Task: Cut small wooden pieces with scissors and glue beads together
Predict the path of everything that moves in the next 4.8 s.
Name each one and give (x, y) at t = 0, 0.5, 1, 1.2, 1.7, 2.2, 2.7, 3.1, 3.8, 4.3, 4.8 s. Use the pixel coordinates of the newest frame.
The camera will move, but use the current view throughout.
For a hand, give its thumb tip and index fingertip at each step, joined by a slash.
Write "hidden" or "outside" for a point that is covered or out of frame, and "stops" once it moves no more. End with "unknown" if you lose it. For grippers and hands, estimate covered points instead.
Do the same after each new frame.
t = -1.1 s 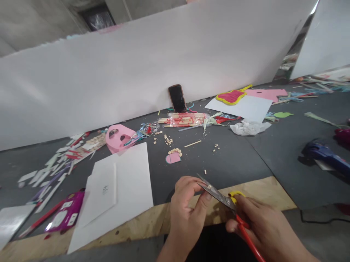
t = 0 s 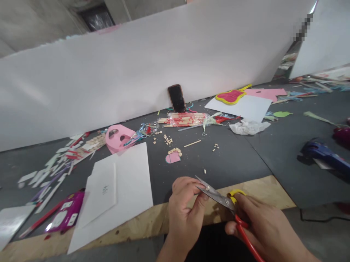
small wooden stick piece: (207, 189) (207, 190) (207, 190) (207, 191) (208, 190) (207, 191) (207, 190) (207, 192) (208, 194) (209, 196) (211, 196)
left hand: (205, 191)/(208, 195) (205, 190)/(208, 197) (204, 191)/(207, 196) (205, 191)/(208, 198) (205, 192)/(208, 197) (203, 192)/(208, 198) (203, 192)/(207, 195) (204, 192)/(208, 201) (207, 195)/(211, 199) (208, 197)/(211, 202) (210, 198)/(214, 203)
right hand: (224, 219)/(243, 219) (225, 219)/(242, 219) (225, 218)/(243, 221) (225, 225)/(241, 217) (227, 222)/(242, 223) (225, 226)/(240, 217) (225, 223)/(242, 222) (225, 225)/(241, 220) (226, 226)/(238, 212) (226, 232)/(236, 215) (225, 227)/(241, 222)

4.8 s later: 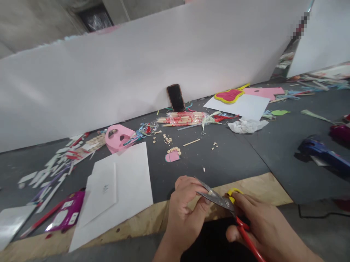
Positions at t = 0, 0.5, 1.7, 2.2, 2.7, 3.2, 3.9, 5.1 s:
right hand: (223, 223)/(239, 218) (223, 217)/(236, 214) (222, 218)/(237, 210) (224, 217)/(235, 211) (221, 220)/(236, 210) (223, 217)/(236, 212) (221, 222)/(232, 205) (223, 218)/(235, 209)

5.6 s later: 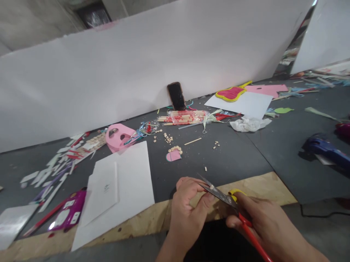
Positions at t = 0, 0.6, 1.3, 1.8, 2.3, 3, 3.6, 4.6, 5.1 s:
red and yellow handled scissors: (232, 205) (232, 202) (232, 187) (224, 186) (215, 185) (209, 187) (210, 184) (215, 188) (215, 188)
small wooden stick piece: (211, 188) (209, 191) (213, 168) (203, 160) (201, 167) (187, 170) (184, 171) (193, 171) (191, 174)
left hand: (211, 191)/(214, 195) (208, 191)/(213, 196) (212, 174)/(211, 172) (216, 170)/(218, 168) (212, 176)/(215, 181) (184, 174)/(185, 173) (182, 170)/(189, 173) (191, 173)/(194, 176) (186, 174)/(194, 177)
right hand: (224, 215)/(238, 215) (228, 219)/(239, 209) (225, 198)/(229, 197) unknown

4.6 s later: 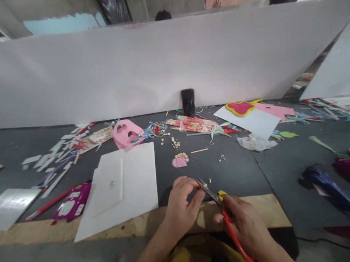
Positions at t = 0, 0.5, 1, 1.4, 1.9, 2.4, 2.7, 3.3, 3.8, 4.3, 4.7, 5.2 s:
red and yellow handled scissors: (219, 203) (219, 203) (220, 208) (220, 205) (220, 204) (220, 206) (220, 208) (220, 204) (220, 207) (221, 207) (221, 207) (224, 211)
left hand: (202, 187)/(204, 191) (196, 187)/(203, 192) (202, 190)/(205, 195) (201, 191)/(205, 195) (198, 191)/(204, 194) (201, 191)/(206, 197) (204, 192)/(207, 197) (199, 191)/(204, 197) (201, 192)/(205, 196) (203, 192)/(204, 195) (209, 194)/(208, 187) (207, 191)/(209, 196)
right hand: (215, 211)/(227, 216) (214, 217)/(221, 208) (214, 213)/(225, 219) (215, 213)/(226, 218) (218, 217)/(224, 212) (215, 213)/(226, 216) (214, 216)/(223, 219) (216, 215)/(224, 210) (214, 213)/(223, 216) (214, 214)/(223, 216) (214, 212)/(222, 217) (216, 226)/(228, 219)

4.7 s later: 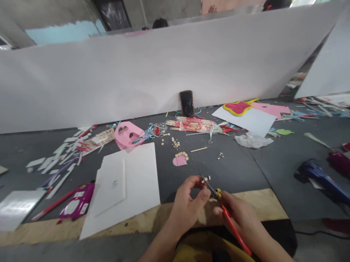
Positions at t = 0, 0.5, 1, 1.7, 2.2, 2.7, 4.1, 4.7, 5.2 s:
small wooden stick piece: (205, 180) (206, 185) (212, 187) (210, 187) (209, 186) (206, 183) stops
left hand: (207, 188)/(207, 183) (206, 185)/(207, 190) (211, 186)/(214, 192) (210, 186)/(212, 194) (209, 186)/(211, 194) (202, 186)/(205, 189) stops
right hand: (213, 206)/(221, 211) (215, 219)/(227, 212) (218, 212)/(228, 211) (219, 209)/(231, 213) (219, 210)/(228, 212) (216, 209)/(224, 209) (212, 219)/(222, 206) (214, 209)/(221, 210) (216, 209)/(224, 209)

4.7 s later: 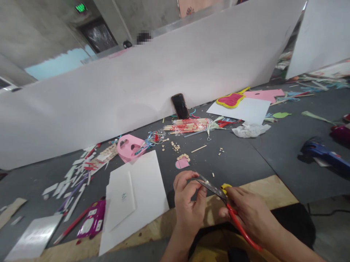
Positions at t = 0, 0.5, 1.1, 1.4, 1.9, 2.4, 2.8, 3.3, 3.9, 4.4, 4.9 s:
right hand: (220, 204)/(228, 205) (221, 205)/(230, 203) (222, 206)/(232, 207) (222, 204)/(234, 210) (221, 212)/(232, 207) (222, 204)/(229, 204) (222, 211)/(231, 204) (222, 204)/(233, 207) (220, 206)/(233, 205) (221, 208)/(231, 202) (221, 205)/(230, 201)

